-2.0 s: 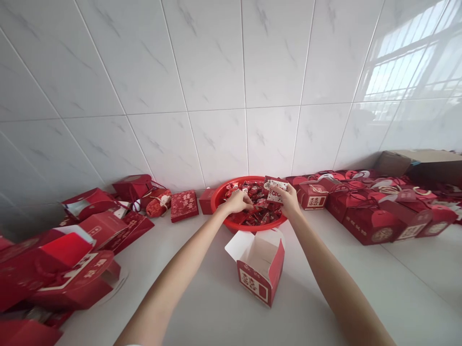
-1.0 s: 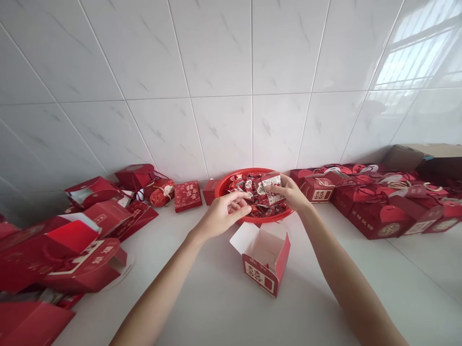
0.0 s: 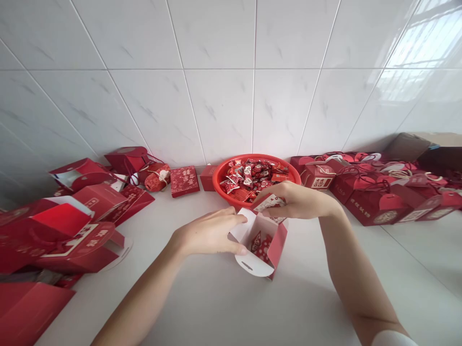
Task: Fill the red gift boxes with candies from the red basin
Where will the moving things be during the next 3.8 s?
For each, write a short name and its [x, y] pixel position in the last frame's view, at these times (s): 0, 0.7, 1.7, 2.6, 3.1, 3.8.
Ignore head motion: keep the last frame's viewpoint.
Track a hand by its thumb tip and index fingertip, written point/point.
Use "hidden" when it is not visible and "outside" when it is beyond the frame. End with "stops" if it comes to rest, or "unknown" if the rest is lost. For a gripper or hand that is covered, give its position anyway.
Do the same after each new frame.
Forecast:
handful of candies with white packet: [270, 208] [264, 241] [260, 245] hidden hidden hidden
left hand: [245, 250]/[246, 229] [244, 252]/[248, 236] [238, 253]/[245, 237] [255, 249]/[246, 246] [259, 252]/[261, 237] [272, 244]/[264, 239]

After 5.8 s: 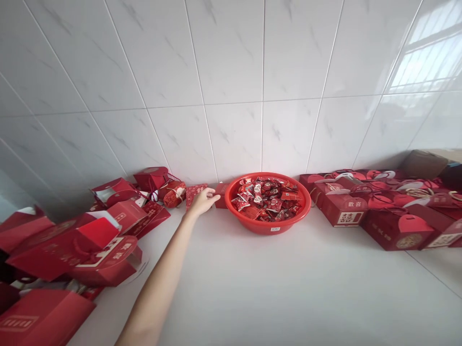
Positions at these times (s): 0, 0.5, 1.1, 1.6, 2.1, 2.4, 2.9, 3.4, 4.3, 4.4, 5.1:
small red gift box with white label: [221, 195] [218, 197] [214, 193] [265, 234] [284, 275] [277, 263] [273, 266] [271, 265] stops
left hand: [220, 196]/[219, 195] [225, 187]/[220, 187] [209, 204]/[198, 174] [251, 262]/[241, 219] [266, 290]/[268, 244] [272, 248]/[260, 271] [263, 288]/[264, 237] [259, 279]/[261, 234] [257, 253]/[257, 234] [254, 234]/[253, 229] [273, 221]/[280, 197]

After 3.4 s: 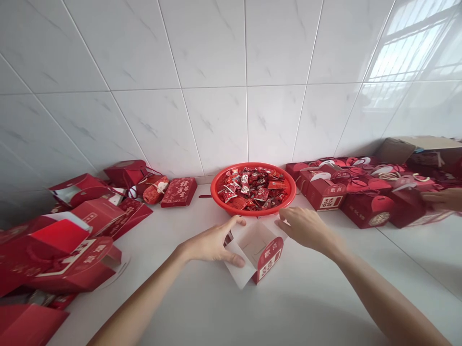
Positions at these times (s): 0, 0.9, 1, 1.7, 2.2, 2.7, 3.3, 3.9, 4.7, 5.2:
handful of red wrapped candies: hidden hidden hidden [276, 179] [275, 179] [262, 182] [266, 179] [268, 179] [265, 178] [268, 180]
left hand: [245, 269]/[247, 225] [243, 244]/[243, 226] [239, 225]/[239, 220] [260, 212]/[266, 188] [260, 192]/[261, 183] [257, 175]/[254, 169] [255, 176]/[254, 170] [252, 207]/[257, 203] [257, 178]/[259, 172] [253, 176]/[255, 169]
right hand: [279, 221]/[283, 228] [280, 258]/[275, 232] [281, 229]/[278, 217] [277, 169]/[278, 171] [273, 171]/[274, 172] [256, 186]/[257, 180] [264, 176]/[262, 175] stops

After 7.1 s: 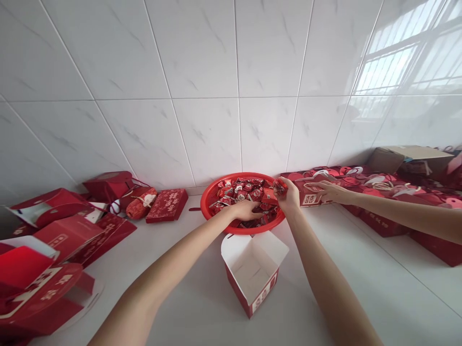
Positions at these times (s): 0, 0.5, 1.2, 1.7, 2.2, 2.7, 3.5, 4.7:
handful of red wrapped candies: [274, 193] [275, 193] [273, 191] [266, 186] [272, 190] [271, 191] [261, 186] [249, 284]
left hand: [263, 215]/[262, 212] [248, 188]/[252, 189] [253, 190]/[251, 187] [260, 178]/[255, 187] [250, 192]/[248, 192] [250, 196]/[250, 195] [247, 183]/[248, 177] [225, 280]/[232, 260]
right hand: [279, 177]/[282, 181] [280, 177]/[281, 181] [277, 180]/[276, 176] [268, 182]/[267, 176] [273, 181]/[274, 178] [273, 182]/[274, 179] [265, 178]/[266, 177] [266, 242]/[255, 229]

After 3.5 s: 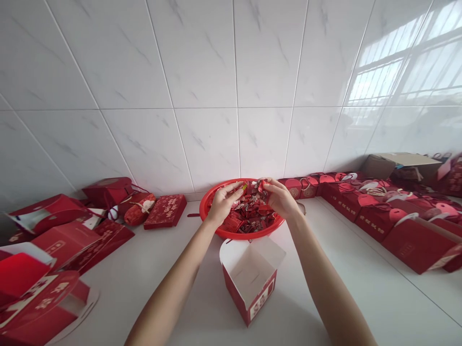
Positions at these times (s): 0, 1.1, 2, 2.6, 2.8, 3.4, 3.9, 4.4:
small red gift box with white label: [250, 281] [249, 281] [246, 294] [249, 294] [249, 296] [248, 296] [278, 278] [331, 200]
handful of red wrapped candies: [258, 191] [247, 290] hidden hidden hidden hidden hidden hidden
left hand: [246, 189]/[246, 183] [223, 285]/[231, 266] [231, 291]/[230, 295] [229, 290]/[244, 269] [242, 298]/[246, 284] [247, 296]/[245, 281] [267, 288]/[268, 257] [279, 293]/[283, 294]
right hand: [262, 184]/[263, 183] [263, 246]/[253, 234] [274, 310]/[254, 282] [268, 311]/[261, 295] [260, 296]/[271, 277] [245, 331]/[250, 283] [273, 281]/[278, 261] [318, 195]/[335, 187]

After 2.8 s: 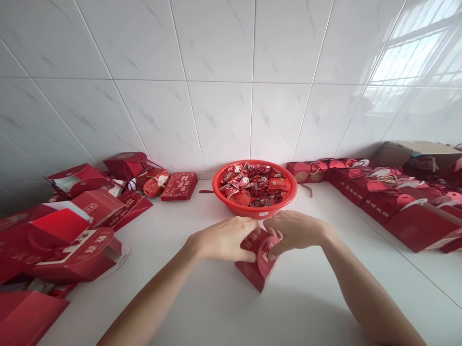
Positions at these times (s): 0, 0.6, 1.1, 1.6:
small red gift box with white label: [258, 257] [256, 257] [283, 246] [337, 184]
left hand: [254, 256]/[257, 246] [258, 255]/[255, 244] [277, 249]/[277, 227] [283, 258]/[286, 259]
right hand: [269, 256]/[279, 242] [256, 280]/[260, 247] [280, 246]/[285, 231] [326, 178]/[344, 172]

